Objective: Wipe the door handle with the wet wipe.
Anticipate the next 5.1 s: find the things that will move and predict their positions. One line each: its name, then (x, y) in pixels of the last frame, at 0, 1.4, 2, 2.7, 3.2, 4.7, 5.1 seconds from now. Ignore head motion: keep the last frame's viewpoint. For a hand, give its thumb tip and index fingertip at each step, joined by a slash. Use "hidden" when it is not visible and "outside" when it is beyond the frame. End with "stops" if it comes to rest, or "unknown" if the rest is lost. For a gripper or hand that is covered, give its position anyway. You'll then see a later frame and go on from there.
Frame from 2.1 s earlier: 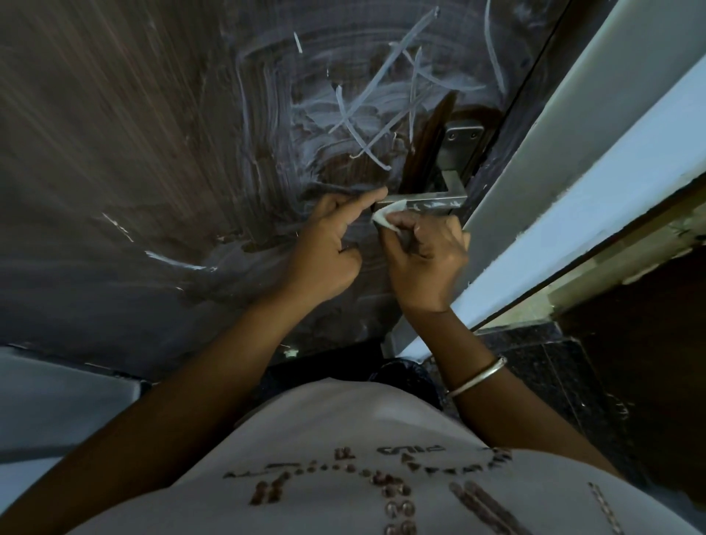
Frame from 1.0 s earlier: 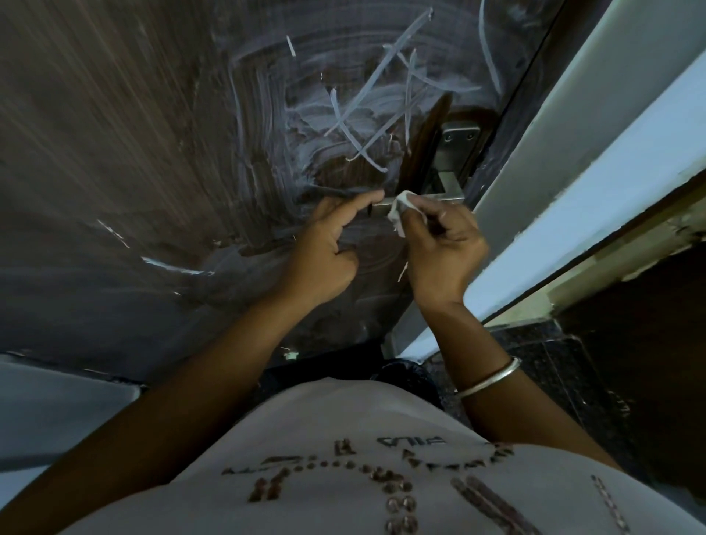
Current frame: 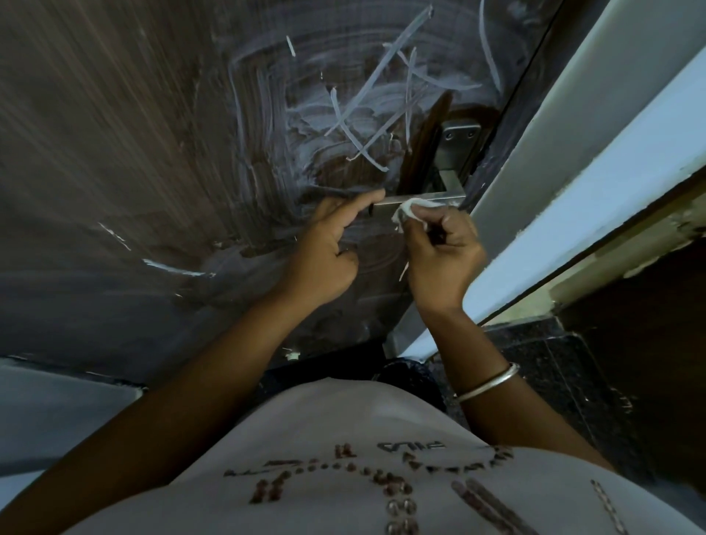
white wet wipe: (409, 208) (414, 205) (443, 205) (458, 201) (460, 209) (426, 187) (429, 190)
left hand: (349, 255)/(381, 191) (359, 253)/(379, 192) (353, 257)/(383, 191) (350, 256)/(381, 191) (349, 259)/(381, 192) (369, 239)/(367, 226) (382, 240)/(389, 225)
right hand: (410, 215)/(415, 203) (415, 211)/(417, 202) (443, 208)/(449, 205) (459, 205)/(465, 193) (455, 210)/(464, 202) (440, 178)/(420, 171) (422, 221)/(414, 192)

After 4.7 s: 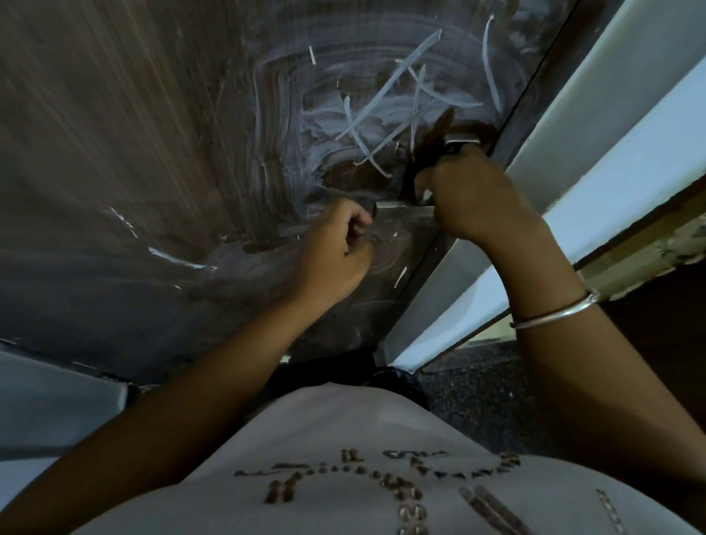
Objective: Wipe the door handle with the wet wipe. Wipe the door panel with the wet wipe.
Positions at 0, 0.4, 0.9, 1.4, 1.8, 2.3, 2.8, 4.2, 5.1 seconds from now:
white wet wipe: (427, 195) (430, 197) (421, 193) (360, 188) (368, 187) (376, 186) (378, 191) (479, 139) (538, 12)
left hand: (370, 239)/(369, 227) (383, 241)/(391, 226) (378, 241)/(371, 228) (375, 247)/(368, 230) (370, 255)/(367, 232) (371, 255)/(366, 235) (371, 265)/(363, 240) (388, 231)/(399, 210) (417, 196)/(429, 177)
right hand: (440, 187)/(422, 179) (421, 226)/(415, 198) (417, 211)/(410, 193) (354, 185)/(378, 204) (410, 178)/(418, 187) (366, 188)/(365, 187) (375, 181)/(390, 189) (480, 146)/(494, 144) (541, 36)/(554, 10)

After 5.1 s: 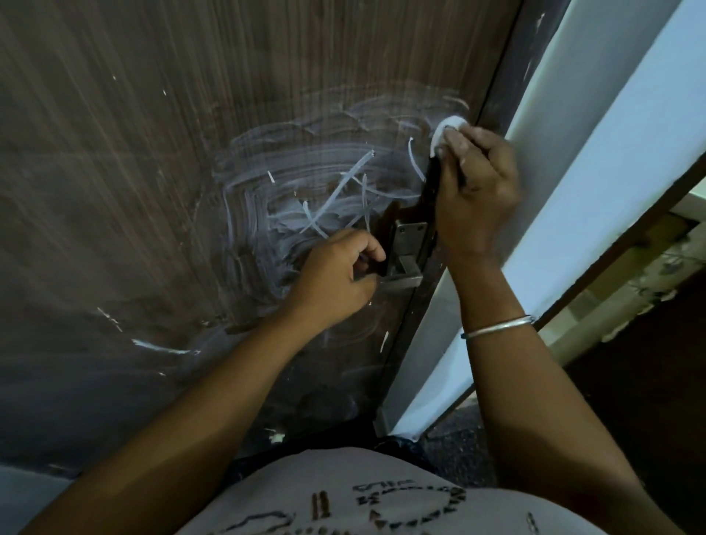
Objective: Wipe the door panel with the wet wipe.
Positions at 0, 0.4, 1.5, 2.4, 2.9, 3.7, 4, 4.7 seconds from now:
white wet wipe: (447, 132) (469, 108) (379, 146) (306, 158) (267, 149) (277, 138) (250, 193) (311, 168)
left hand: (375, 276)/(383, 260) (370, 237)/(374, 225) (344, 255)/(348, 243) (295, 258)/(296, 249) (254, 261)/(250, 251) (243, 262)/(242, 251) (235, 264)/(231, 254) (262, 261)/(262, 252)
right hand: (453, 148)/(458, 130) (471, 133)/(472, 113) (382, 163)/(383, 146) (313, 170)/(312, 160) (274, 167)/(275, 161) (280, 154)/(282, 148) (259, 203)/(265, 203) (313, 186)/(314, 175)

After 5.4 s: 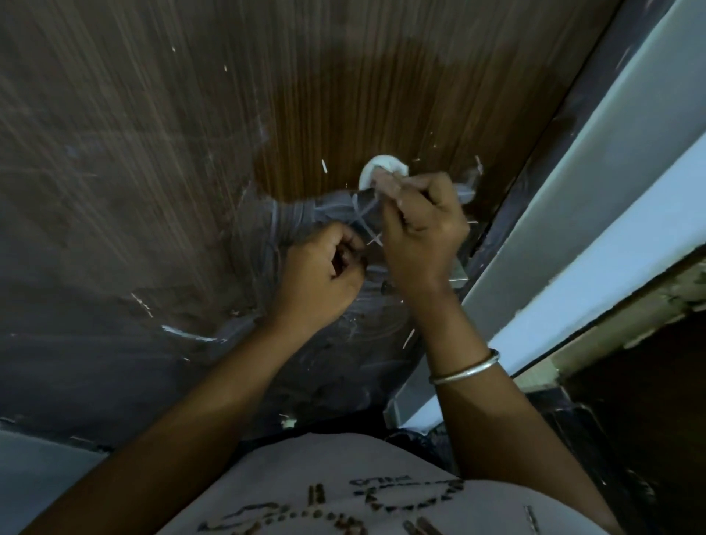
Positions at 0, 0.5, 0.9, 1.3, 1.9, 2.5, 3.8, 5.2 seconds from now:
white wet wipe: (382, 170) (433, 179) (401, 198) (398, 203) (358, 200) (292, 213) (365, 224) (379, 236)
left hand: (362, 260)/(367, 251) (361, 261)/(366, 250) (357, 268)/(364, 258) (344, 265)/(347, 257) (310, 269)/(310, 256) (291, 268)/(268, 240) (308, 278)/(291, 247) (303, 284)/(286, 254)
right hand: (391, 186)/(391, 172) (436, 198)/(440, 187) (404, 219)/(404, 209) (403, 223)/(403, 215) (366, 218)/(364, 201) (293, 248)/(296, 219) (321, 282)/(358, 229) (324, 283)/(378, 234)

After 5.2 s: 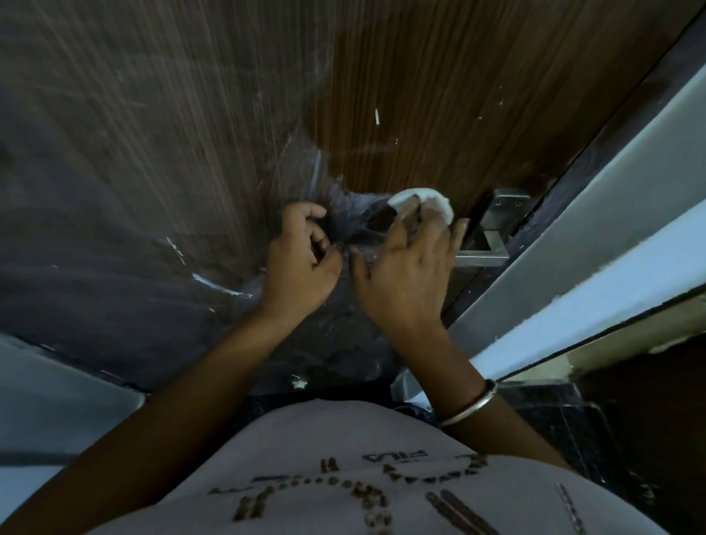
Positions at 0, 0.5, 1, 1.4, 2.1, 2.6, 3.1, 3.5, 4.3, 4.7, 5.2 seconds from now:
white wet wipe: (421, 202) (368, 198) (350, 193) (383, 214) (335, 225) (390, 224) (392, 209) (409, 236) (429, 261) (339, 239) (446, 247)
left hand: (336, 245)/(323, 212) (319, 245)/(306, 214) (314, 246)/(300, 216) (317, 242)/(299, 215) (324, 247)/(309, 220) (330, 255)/(315, 226) (338, 265)/(326, 234) (332, 271)/(320, 240) (314, 285)/(297, 256) (330, 291)/(319, 262) (350, 287)/(339, 257)
right hand: (358, 246)/(419, 200) (328, 253)/(361, 203) (323, 256)/(338, 200) (326, 280)/(373, 218) (320, 290)/(321, 241) (345, 289)/(378, 231) (352, 276)/(383, 214) (359, 295)/(399, 239) (364, 299)/(414, 260) (324, 300)/(331, 249) (398, 298)/(432, 259)

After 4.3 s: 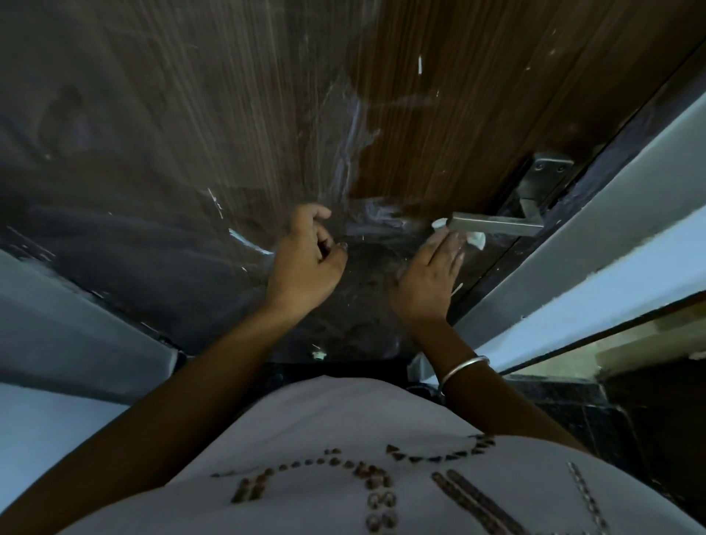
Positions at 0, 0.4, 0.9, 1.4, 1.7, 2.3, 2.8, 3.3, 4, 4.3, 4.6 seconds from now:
white wet wipe: (459, 232) (370, 203) (477, 218) (484, 243) (510, 243) (607, 161) (597, 167) (575, 132) (561, 145) (567, 158) (509, 197)
left hand: (343, 243)/(329, 213) (358, 251)/(350, 220) (378, 248)/(369, 216) (397, 242)/(393, 209) (404, 239)/(402, 203) (429, 240)/(427, 207) (430, 235)/(427, 200) (431, 237)/(430, 201) (420, 222)/(415, 187) (438, 238)/(438, 204) (454, 249)/(448, 213)
right hand: (390, 266)/(443, 230) (351, 263)/(362, 213) (424, 268)/(462, 230) (445, 272)/(477, 241) (454, 268)/(503, 240) (552, 226)/(581, 175) (574, 184)/(582, 168) (552, 155)/(552, 150) (562, 146)/(567, 138) (550, 176)/(541, 165) (514, 214)/(511, 205)

